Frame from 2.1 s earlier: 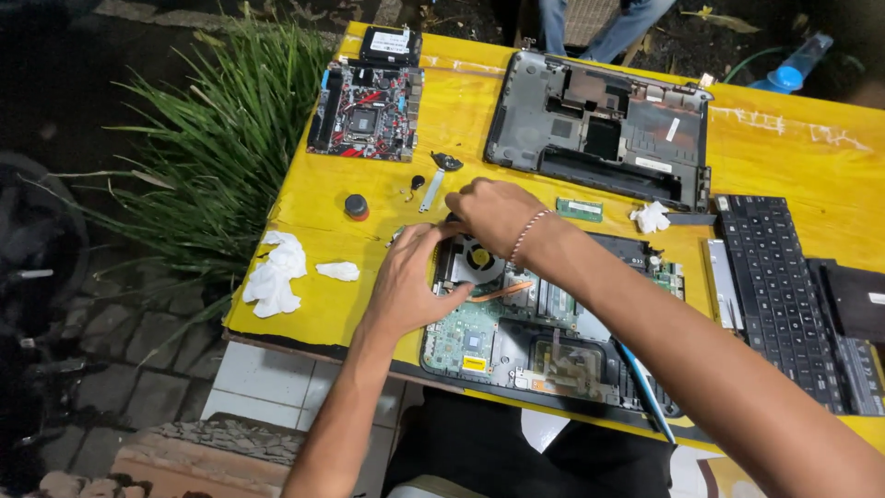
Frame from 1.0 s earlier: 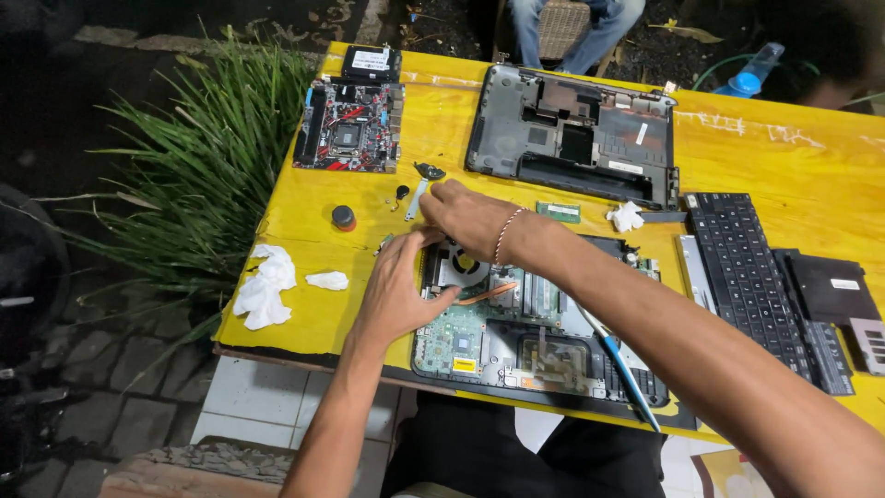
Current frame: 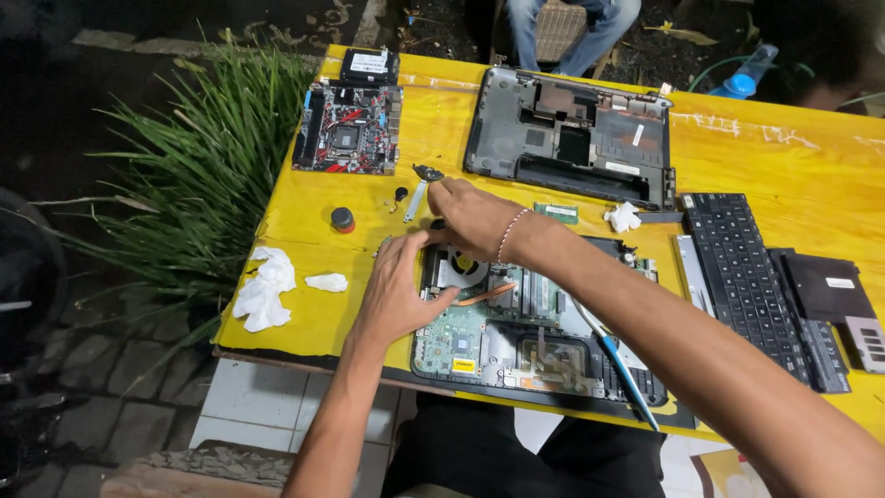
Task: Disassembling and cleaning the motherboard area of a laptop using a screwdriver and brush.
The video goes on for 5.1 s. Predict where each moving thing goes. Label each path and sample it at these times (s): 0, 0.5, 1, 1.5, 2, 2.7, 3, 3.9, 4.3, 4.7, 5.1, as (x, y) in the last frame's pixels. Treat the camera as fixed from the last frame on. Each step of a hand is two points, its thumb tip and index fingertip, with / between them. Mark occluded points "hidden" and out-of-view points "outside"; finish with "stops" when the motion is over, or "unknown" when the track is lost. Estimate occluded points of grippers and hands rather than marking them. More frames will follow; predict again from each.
red-handled screwdriver: hidden hidden hidden hidden (677, 304) (683, 342) (559, 289) hidden hidden hidden (489, 252)
left hand: (456, 292)/(432, 238) (459, 293)/(431, 239) (458, 293)/(435, 237) (456, 294)/(439, 237) (457, 301)/(453, 227) (456, 295)/(455, 231) (457, 291)/(459, 235) (449, 288)/(456, 235) stops
right hand: (441, 236)/(435, 215) (437, 220)/(439, 206) (444, 229)/(435, 213) (462, 224)/(451, 214) (670, 306)/(682, 292) (684, 342)/(700, 331) (553, 295)/(554, 272) (486, 273)/(473, 265) (484, 273)/(471, 255) (481, 274)/(471, 254) (496, 260)/(482, 247)

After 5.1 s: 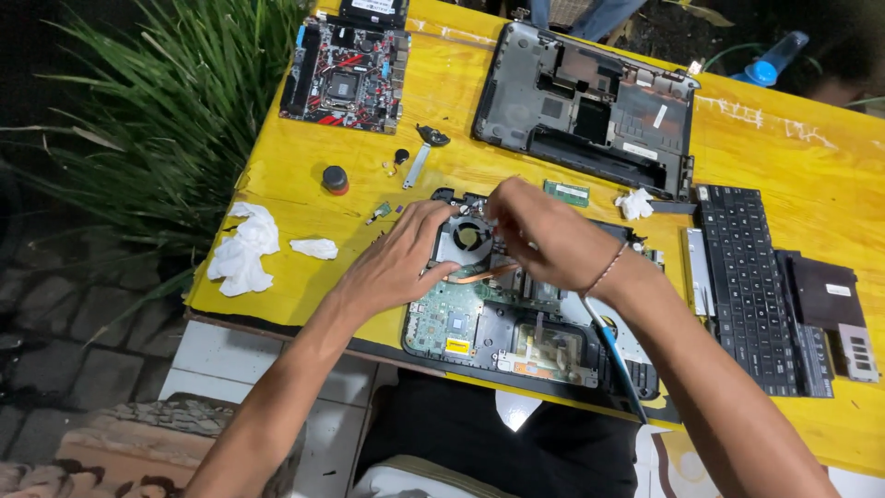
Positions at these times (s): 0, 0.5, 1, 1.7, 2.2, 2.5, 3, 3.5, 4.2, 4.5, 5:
red-handled screwdriver: (499, 231) hidden hidden hidden (679, 257) (722, 342) (723, 348) (583, 254) hidden hidden hidden
left hand: (457, 268)/(459, 211) (456, 267)/(455, 207) (456, 266)/(450, 212) (456, 266)/(451, 215) (457, 276)/(457, 204) (456, 276)/(460, 206) (457, 274)/(462, 200) (461, 270)/(456, 191) (455, 272)/(449, 190) (455, 271)/(447, 189) (460, 271)/(433, 178)
right hand: (506, 240)/(492, 224) (482, 205)/(471, 187) (456, 199)/(466, 192) (462, 198)/(452, 180) (651, 254)/(669, 235) (733, 347)/(751, 342) (729, 353)/(747, 347) (571, 254)/(589, 232) (481, 202)/(468, 182) (462, 201)/(454, 186) (440, 200)/(456, 188)

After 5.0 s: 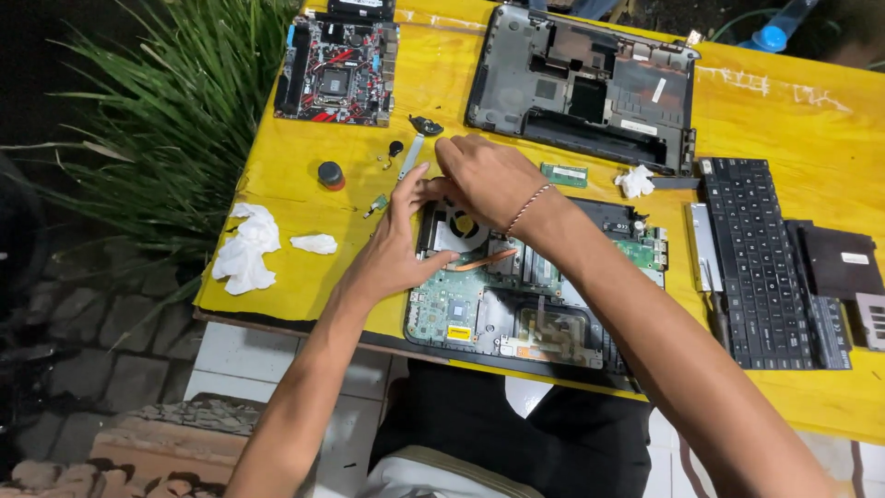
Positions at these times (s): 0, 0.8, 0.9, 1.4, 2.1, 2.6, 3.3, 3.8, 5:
red-handled screwdriver: hidden (717, 303) (712, 309) (712, 311) (517, 241) hidden hidden hidden (674, 293)
left hand: (458, 257)/(425, 166) (448, 263)/(471, 192) (448, 263)/(475, 191) (450, 262)/(472, 193) (455, 263)/(468, 184) (450, 264)/(468, 184) (451, 264)/(466, 184) (453, 264)/(468, 184) (461, 255)/(470, 199)
right hand: (435, 188)/(450, 174) (712, 303)/(725, 289) (710, 307)/(720, 295) (704, 308)/(723, 295) (523, 248)/(514, 232) (493, 238)/(483, 232) (480, 238)/(475, 227) (491, 239)/(476, 219) (663, 292)/(679, 276)

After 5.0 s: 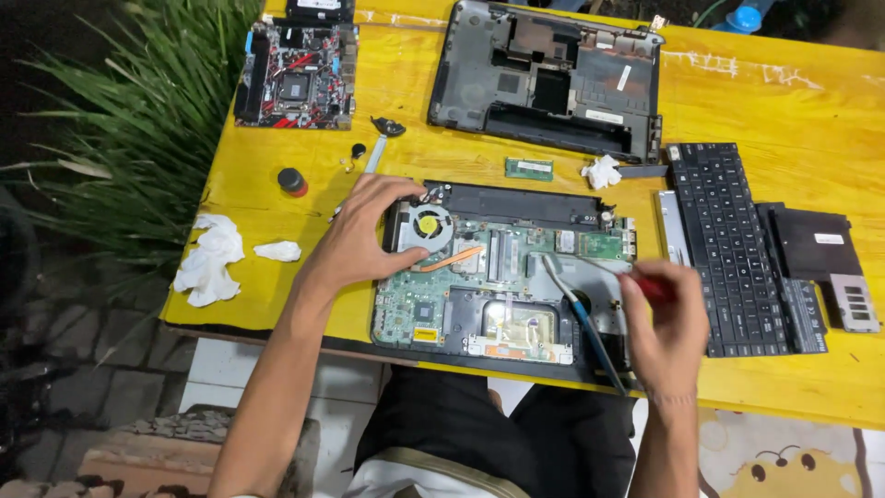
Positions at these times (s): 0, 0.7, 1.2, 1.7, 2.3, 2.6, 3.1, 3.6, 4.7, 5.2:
red-handled screwdriver: (636, 281) (688, 324) stops
left hand: (422, 253)/(427, 196) (423, 249)/(443, 248) (419, 243)/(443, 248) (438, 251)/(441, 248) (419, 242)/(447, 247) (437, 241)/(442, 246) (442, 244)/(444, 248) (433, 245)/(447, 245) (431, 238)/(452, 237) (424, 239)/(446, 247)
right hand: (626, 280)/(641, 264) (685, 322)/(697, 315) (686, 323)/(698, 313) (685, 322)/(696, 312) (684, 322)/(694, 312) (683, 323)/(695, 313) (686, 321)/(697, 312) stops

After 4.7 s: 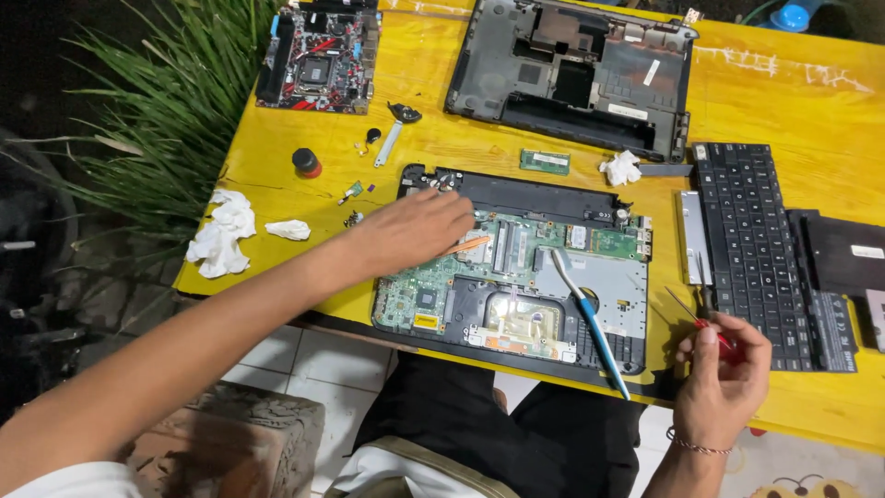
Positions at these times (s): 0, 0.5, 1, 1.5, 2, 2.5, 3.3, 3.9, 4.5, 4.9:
left hand: (440, 226)/(461, 226) (433, 226)/(454, 235) (451, 233)/(457, 235) (445, 239)/(458, 235) (454, 232)/(466, 219) (426, 215)/(408, 230) (325, 205)/(330, 202) (417, 182)/(427, 181) (412, 172)/(420, 184) (410, 172)/(414, 192)

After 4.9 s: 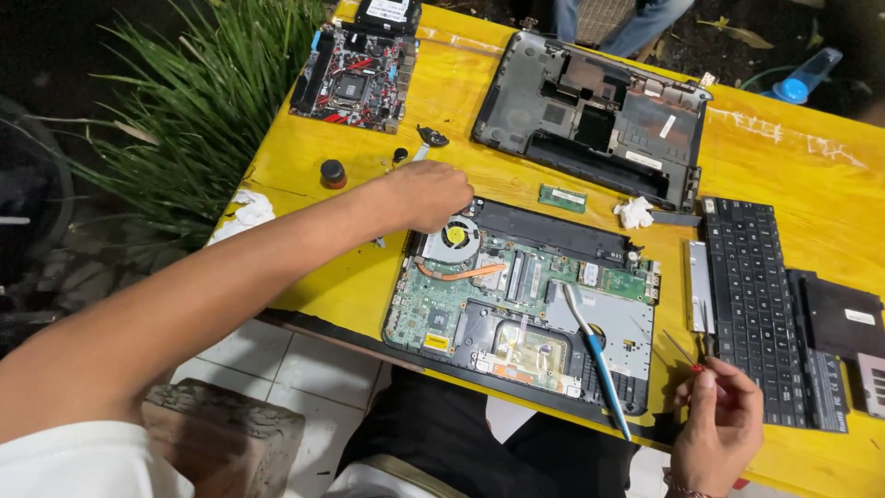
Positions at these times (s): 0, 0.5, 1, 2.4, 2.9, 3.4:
red-handled screwdriver: (698, 369) (698, 369) (698, 367) (495, 206) (479, 200) (473, 196)
left hand: (431, 192)/(433, 212) (427, 205)/(455, 194) (416, 204)/(455, 187) (430, 214)/(435, 207) stops
right hand: (707, 375)/(714, 362) (706, 376)/(713, 362) (708, 373)/(712, 360) (481, 210)/(481, 191) (471, 206)/(461, 188) (474, 203)/(459, 182)

